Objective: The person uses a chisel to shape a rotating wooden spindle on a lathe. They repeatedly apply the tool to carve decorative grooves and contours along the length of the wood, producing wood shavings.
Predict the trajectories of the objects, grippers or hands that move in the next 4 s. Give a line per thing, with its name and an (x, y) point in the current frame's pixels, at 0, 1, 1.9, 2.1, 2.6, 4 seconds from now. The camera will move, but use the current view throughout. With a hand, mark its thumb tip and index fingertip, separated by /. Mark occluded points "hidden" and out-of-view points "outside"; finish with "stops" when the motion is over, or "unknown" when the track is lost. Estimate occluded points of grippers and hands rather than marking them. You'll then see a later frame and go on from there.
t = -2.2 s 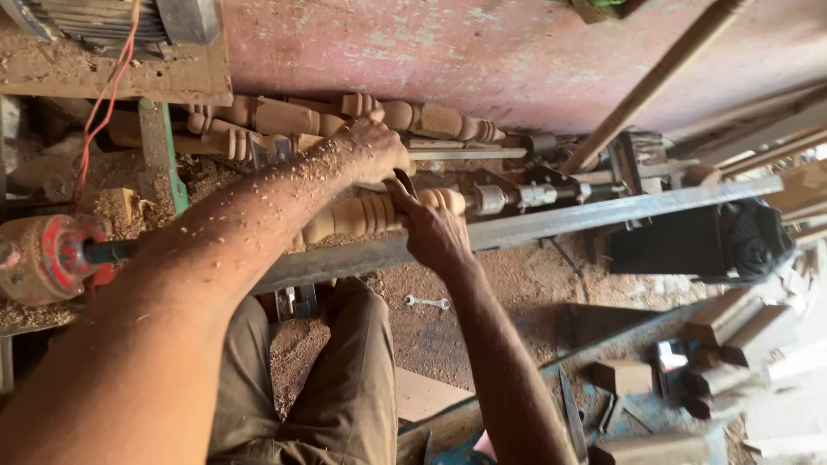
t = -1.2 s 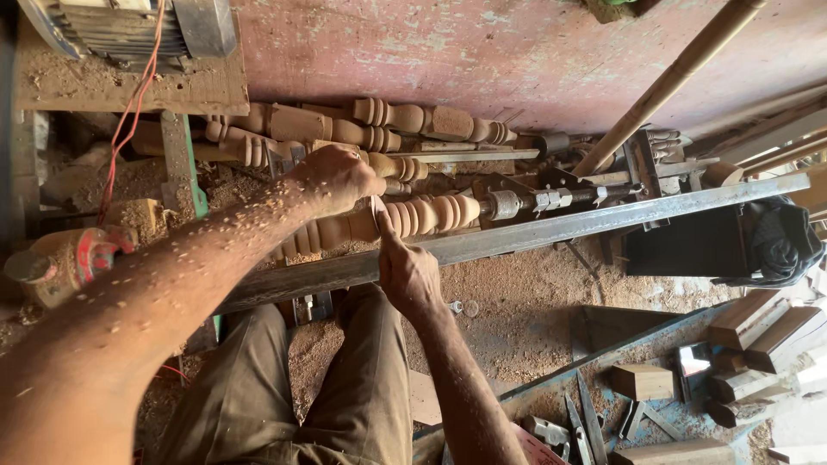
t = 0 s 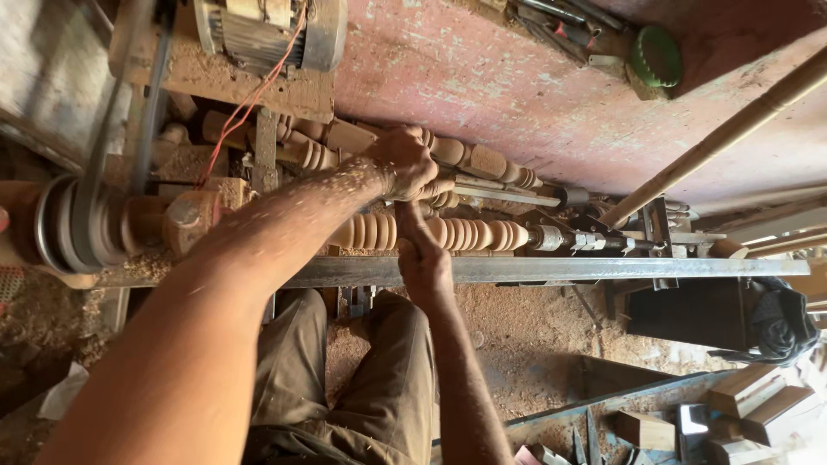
reddish-brown sandpaper strip: (406, 212) (413, 197) (381, 182) (389, 177) (356, 149) (371, 116)
left hand: (445, 190)/(404, 186) (447, 182)/(416, 182) (428, 149)/(401, 157) (422, 147)/(397, 153) (404, 118)/(386, 112) (369, 95)/(352, 100)
right hand: (410, 232)/(417, 200) (416, 219)/(416, 183) (384, 204)/(383, 167) (390, 195)/(388, 167) (372, 180)/(358, 129) (373, 163)/(380, 120)

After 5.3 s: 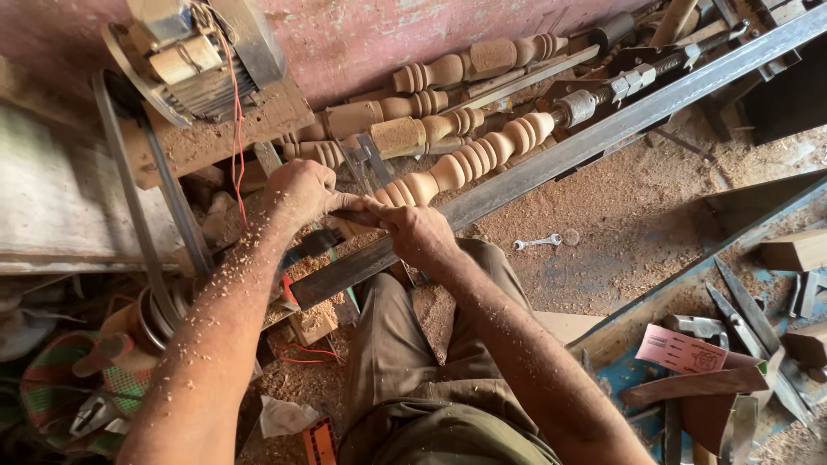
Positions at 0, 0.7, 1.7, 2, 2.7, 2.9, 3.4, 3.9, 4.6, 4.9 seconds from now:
reddish-brown sandpaper strip: (354, 211) (343, 166) (323, 184) (360, 160) (341, 173) (342, 168) (361, 139) (359, 124) (384, 159) (387, 149)
left hand: (361, 205)/(323, 198) (341, 177)/(325, 161) (314, 184)/(304, 164) (340, 152)/(331, 147) (320, 162)/(311, 159) (329, 167)/(323, 166) (342, 117)/(339, 128) (354, 109)/(350, 116) (386, 112)/(360, 127) (406, 110)/(378, 125)
right hand: (388, 216)/(371, 204) (382, 194)/(362, 175) (339, 222)/(312, 190) (382, 194)/(360, 159) (367, 197)/(337, 165) (375, 196)/(348, 179) (382, 163)/(363, 129) (400, 145)/(362, 116) (404, 171)/(399, 172) (419, 172)/(401, 122)

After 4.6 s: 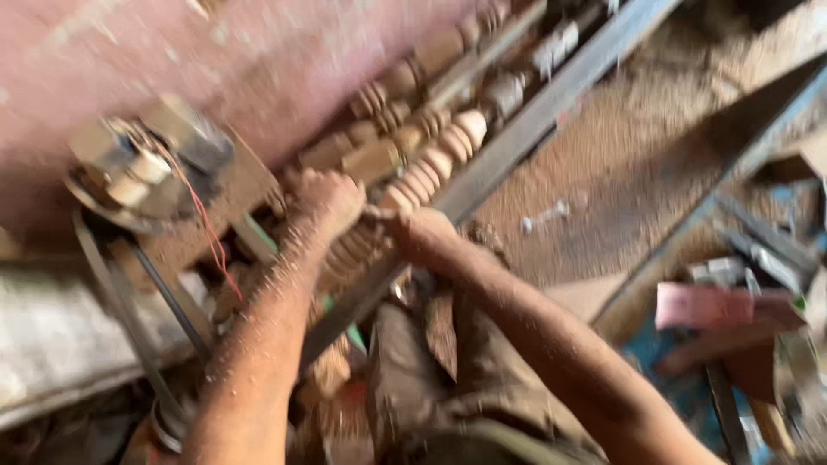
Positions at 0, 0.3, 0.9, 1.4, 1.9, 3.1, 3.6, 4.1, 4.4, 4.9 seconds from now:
reddish-brown sandpaper strip: (376, 213) (376, 204) (363, 218) (383, 199) (558, 49) (710, 294) stops
long flat steel chisel: (725, 408) (725, 408) (725, 408) (725, 408) (725, 408) (725, 408) (725, 408) (711, 430) outside (570, 396)
left hand: (361, 183)/(343, 203) (378, 176)/(358, 196) (359, 187)/(341, 204) (384, 168)/(369, 186) (318, 101)/(320, 115) unknown
right hand: (391, 236)/(388, 237) (405, 234)/(375, 195) (391, 244)/(367, 219) (411, 228)/(396, 208) (572, 150)/(559, 131) (779, 420)/(783, 414) outside outside outside/(708, 463) (674, 457)/(660, 404)

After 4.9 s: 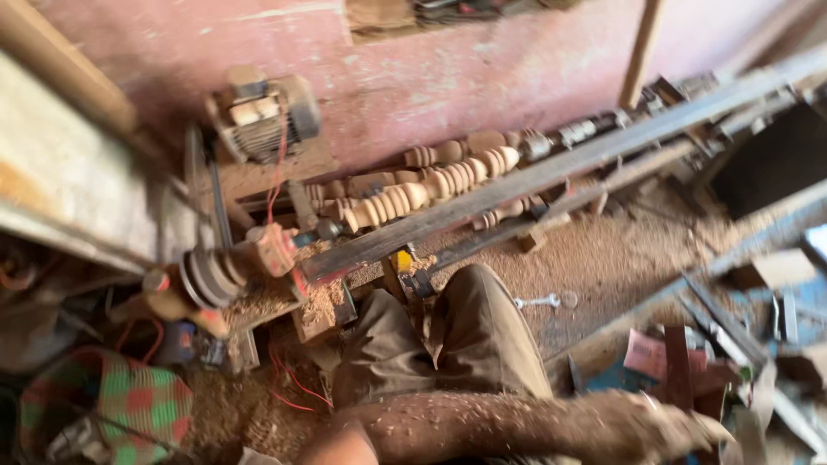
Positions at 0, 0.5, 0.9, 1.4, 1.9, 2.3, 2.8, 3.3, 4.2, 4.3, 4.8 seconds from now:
long flat steel chisel: (543, 403) (451, 299) (430, 310) (421, 304) (413, 304) (412, 304) (482, 309) (478, 280) (471, 286) (473, 280) (522, 282)
left hand: outside/(700, 437) (435, 269)/(445, 275) (369, 279)/(383, 248) (355, 254)/(381, 231) (354, 247)/(376, 222) (354, 246)/(375, 223) (416, 254)/(444, 226) (434, 231)/(459, 196) (439, 214)/(458, 191) (436, 216)/(455, 192) (486, 231)/(512, 194)
right hand: (643, 367)/(635, 327) (491, 349)/(481, 318) (455, 352)/(450, 306) (438, 332)/(436, 297) (433, 340)/(432, 305) (428, 339)/(429, 304) (503, 350)/(506, 304) (510, 304)/(513, 268) (503, 320)/(505, 288) (504, 306)/(508, 266) (557, 303)/(561, 269)

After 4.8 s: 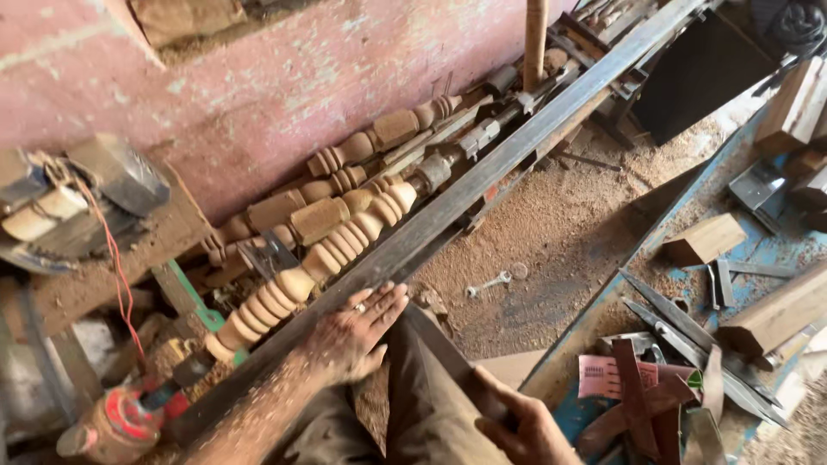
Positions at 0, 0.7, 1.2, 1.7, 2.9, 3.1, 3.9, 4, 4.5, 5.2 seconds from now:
long flat steel chisel: (443, 353) (437, 325) (435, 324) (441, 334) (447, 334) (468, 319) (451, 316) stops
left hand: (377, 343)/(396, 294) (362, 301)/(390, 274) (367, 300)/(387, 273) (371, 299)/(396, 283) (375, 299)/(402, 278) (404, 290)/(422, 260) (400, 273)/(418, 249) (402, 272)/(419, 249) (407, 272)/(421, 251) (397, 271)/(419, 246)
right hand: (475, 420)/(473, 368) (476, 385)/(466, 331) (477, 385)/(471, 342) (487, 396)/(477, 347) (493, 396)/(485, 351) (499, 383)/(497, 339) (476, 388)/(482, 344) (472, 391)/(479, 348) (470, 387)/(477, 347) (465, 383)/(474, 343)

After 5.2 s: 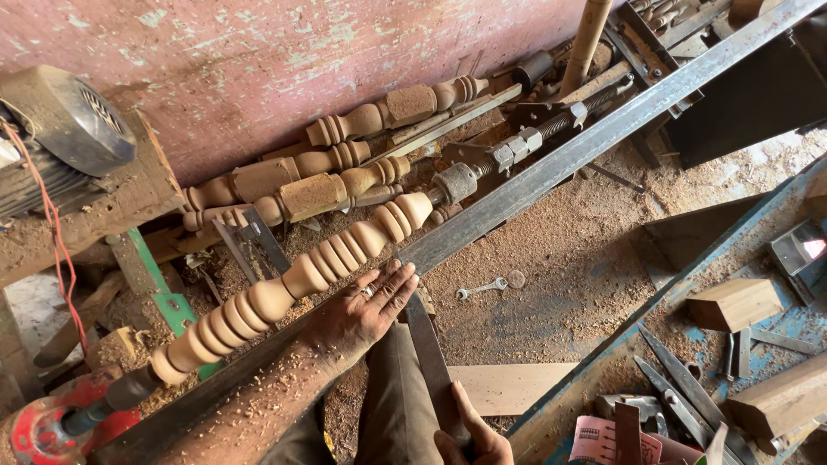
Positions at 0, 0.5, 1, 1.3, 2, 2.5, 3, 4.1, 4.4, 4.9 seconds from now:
long flat steel chisel: (430, 357) (432, 360) (465, 353) (453, 360) (437, 358) (438, 408) (445, 424) (413, 394) (410, 387) (414, 387)
left hand: (382, 299)/(413, 275) (385, 299)/(412, 277) (401, 294)/(434, 279) (402, 305)/(419, 289) (393, 299)/(403, 280) (365, 438)/(374, 412) outside/(277, 449) (327, 350)/(368, 323) (336, 350)/(369, 319) (342, 360)/(373, 324)
right hand: (440, 433)/(457, 386) (444, 439)/(460, 392) (489, 427)/(494, 379) (477, 441)/(483, 388) (453, 424)/(462, 375) outside/(474, 441) outside/(478, 454) outside/(444, 405) outside/(443, 405) outside/(459, 407)

